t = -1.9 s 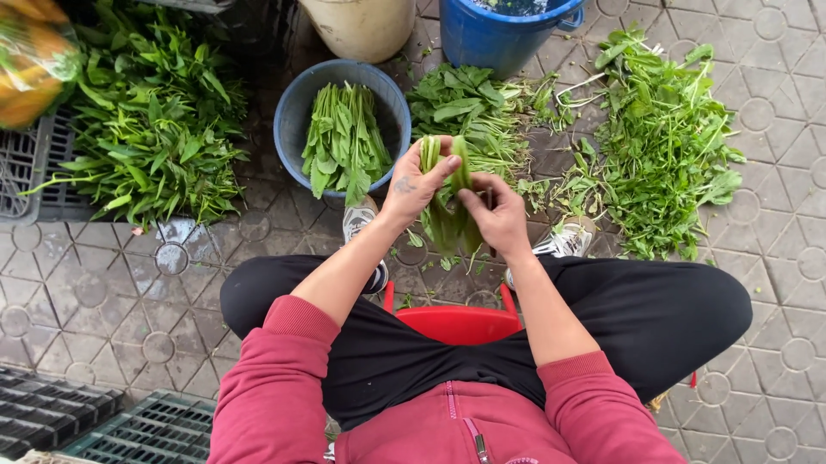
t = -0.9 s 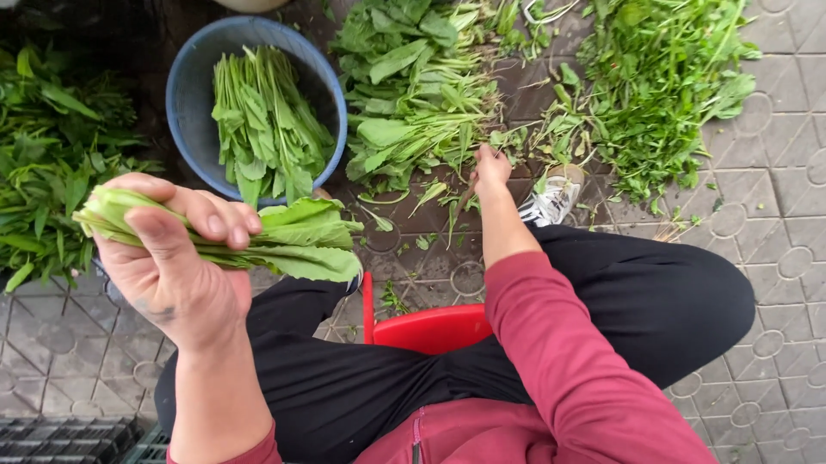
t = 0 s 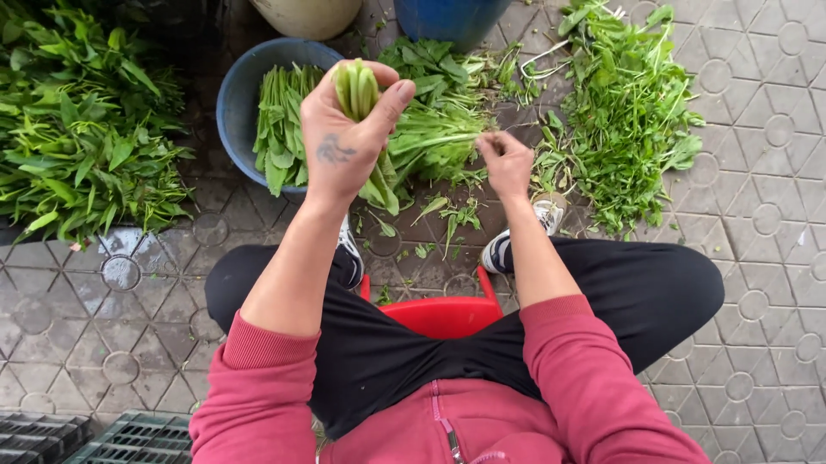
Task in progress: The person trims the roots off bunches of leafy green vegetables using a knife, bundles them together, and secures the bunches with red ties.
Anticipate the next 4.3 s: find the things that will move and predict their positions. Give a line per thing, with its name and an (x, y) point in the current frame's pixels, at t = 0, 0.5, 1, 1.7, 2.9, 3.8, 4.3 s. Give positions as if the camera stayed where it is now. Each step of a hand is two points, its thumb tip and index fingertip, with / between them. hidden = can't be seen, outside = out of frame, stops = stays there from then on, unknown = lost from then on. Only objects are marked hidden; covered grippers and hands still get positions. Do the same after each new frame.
small bunch of leafy greens: (364, 129) (361, 130) (365, 139) (462, 135) (370, 140) (404, 165) (423, 177)
dark knife: (499, 142) (523, 127) (526, 119) (552, 122) (488, 188) (508, 152) (509, 183)
left hand: (409, 86)/(395, 90) (433, 102)/(410, 111) (442, 117)/(428, 118) (507, 129)/(502, 119) (440, 128)/(429, 128) (464, 171)/(459, 165) (465, 148)/(459, 143)
right hand: (477, 139)/(478, 139) (493, 101)/(506, 92) (498, 94)/(509, 84) (527, 80)/(533, 78) (490, 139)/(473, 121) (495, 147)/(499, 146) (499, 138)/(497, 133)

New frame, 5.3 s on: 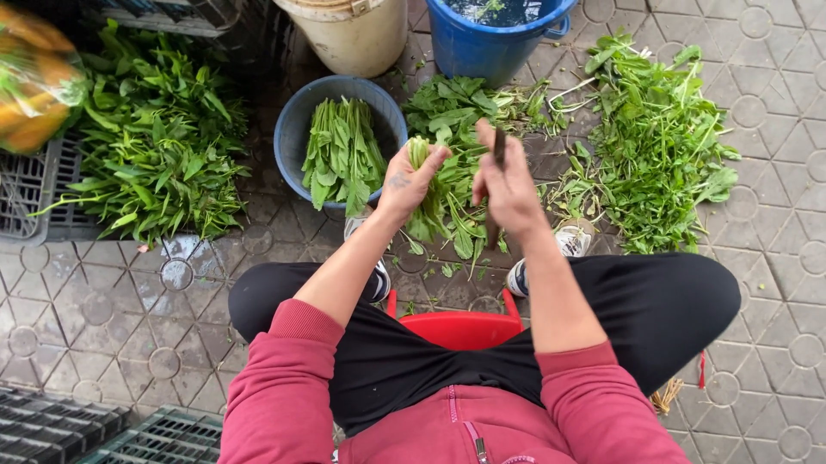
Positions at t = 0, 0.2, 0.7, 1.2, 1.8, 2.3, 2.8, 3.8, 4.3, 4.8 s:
small bunch of leafy greens: (423, 191) (424, 188) (414, 173) (280, 144) (331, 130) (453, 209) (443, 213) (447, 200) (395, 153) (382, 145)
dark knife: (496, 187) (498, 171) (501, 142) (495, 185) (489, 221) (502, 223) (516, 230) (482, 215) (507, 243) (529, 156)
left hand: (444, 150)/(439, 155) (463, 166)/(454, 168) (445, 147)/(449, 144) (282, 97)/(280, 109) (354, 79)/(355, 81) (498, 179)/(493, 172) (490, 193)/(485, 188) (463, 160)/(456, 159) (417, 131)/(417, 147) (412, 127)/(403, 110)
right hand: (483, 150)/(472, 126) (478, 149)/(461, 123) (476, 131)/(472, 112) (496, 228)/(498, 228) (468, 216)/(476, 215) (476, 205)/(480, 200) (507, 189)/(498, 168) (451, 191)/(454, 181) (522, 200)/(526, 200) (522, 158)/(529, 162)

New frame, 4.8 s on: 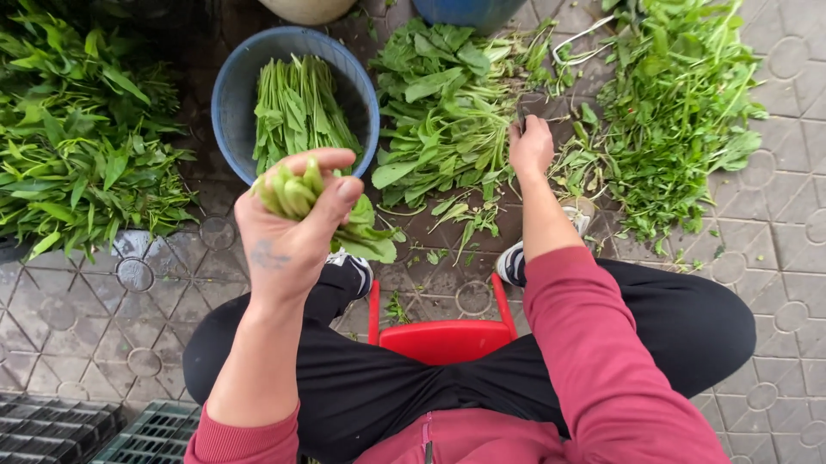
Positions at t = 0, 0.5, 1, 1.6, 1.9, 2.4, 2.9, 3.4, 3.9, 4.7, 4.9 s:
small bunch of leafy greens: (323, 213) (405, 168) (391, 191) (445, 226) (436, 239) (422, 239) (424, 253) (415, 284) (154, 294) (237, 296) (223, 291)
dark knife: (521, 125) (577, 206) (533, 248) (528, 226) (490, 245) (470, 246) (456, 239) (437, 229) (28, 144) (455, 240) hidden
left hand: (361, 184)/(348, 155) (489, 190)/(493, 159) (479, 195)/(465, 186) (483, 201)/(473, 188) (471, 199)/(459, 188) (440, 198)/(433, 197) (463, 225)/(453, 221) (476, 264)/(434, 153) (241, 266)/(65, 149) (252, 290)/(236, 294) (233, 279)/(219, 274)
right hand: (513, 127)/(521, 133) (526, 179)/(533, 173) (571, 202)/(517, 181) (597, 173)/(575, 180) (452, 215)/(461, 198) (430, 219)/(431, 212) (477, 185)/(459, 150) (399, 243)/(408, 236) unknown

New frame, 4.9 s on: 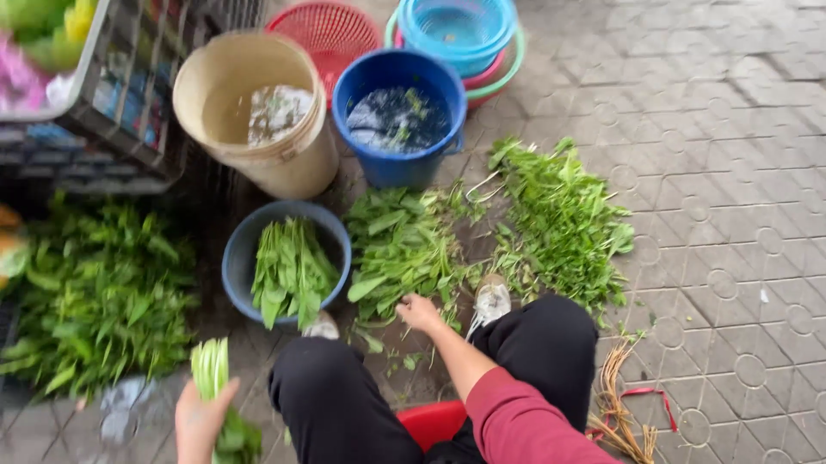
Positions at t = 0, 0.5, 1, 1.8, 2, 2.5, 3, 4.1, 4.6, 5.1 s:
small bunch of leafy greens: (222, 402) (269, 243) (286, 243) (291, 250) (289, 251) (290, 252) (319, 282) stops
large bundle of trimmed greens: (292, 271) (292, 271) (292, 271) (304, 258) (299, 257) (296, 255) (321, 283) stops
left hand: (235, 382)/(221, 383) (286, 241)/(275, 235) (313, 224)/(293, 235) (302, 239)/(273, 251) (290, 236)/(274, 248) (292, 244)/(276, 244) (286, 245)/(254, 243) (370, 401)/(360, 351) (360, 373)/(345, 331) (353, 366)/(352, 325)
right hand: (397, 305)/(403, 298) (407, 321)/(415, 299) (328, 239)/(333, 227) (302, 236)/(329, 233) (305, 238)/(322, 228) (305, 244)/(320, 229) (339, 259)/(340, 237) (442, 293)/(430, 291) unknown

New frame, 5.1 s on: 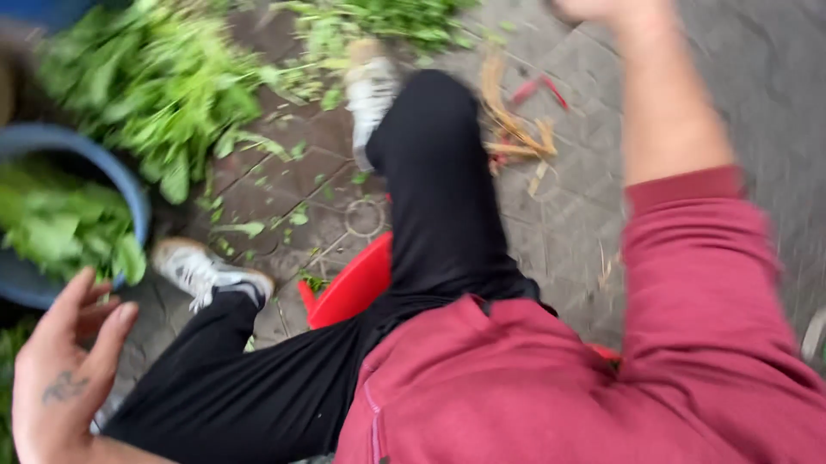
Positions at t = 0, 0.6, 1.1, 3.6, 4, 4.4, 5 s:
dark knife: hidden (479, 251) (479, 251) (499, 229) hidden hidden hidden
red plastic tie: (539, 85) (539, 85) (573, 204) outside outside outside outside
left hand: (131, 308)/(96, 268) (136, 330)/(113, 316) (188, 283)/(160, 249) outside outside outside outside

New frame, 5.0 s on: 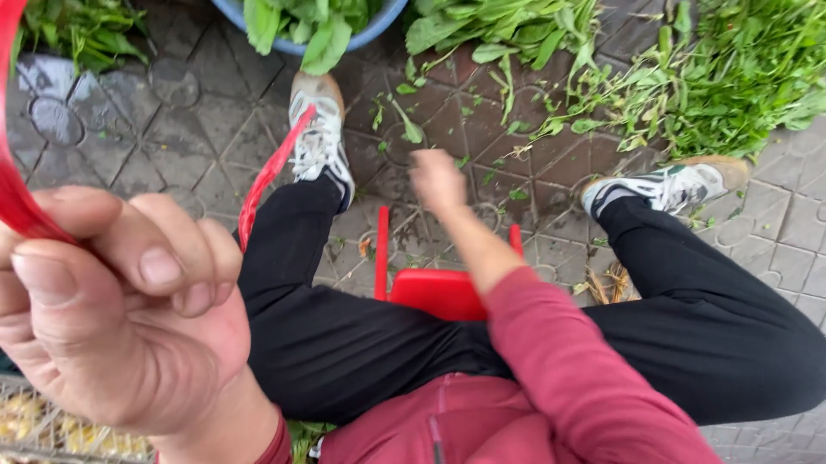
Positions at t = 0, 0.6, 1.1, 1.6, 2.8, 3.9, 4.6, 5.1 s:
red plastic tie: (32, 213) (290, 70) (328, 17) (292, 46) (504, 128) (533, 151) (459, 108) (446, 134)
left hand: (52, 265)/(98, 223) (303, 141)/(317, 118) (339, 113)/(347, 103) (298, 140)/(322, 117) (473, 152)/(480, 129) (304, 128)/(320, 104) (316, 117)/(319, 119) (316, 131)/(313, 134)
right hand: (422, 174)/(418, 156) (522, 166)/(521, 153) (607, 136)/(603, 144) (572, 147)/(570, 146) (651, 236)/(649, 247) (745, 185)/(719, 169) (586, 110)/(584, 108) (571, 146)/(573, 148)

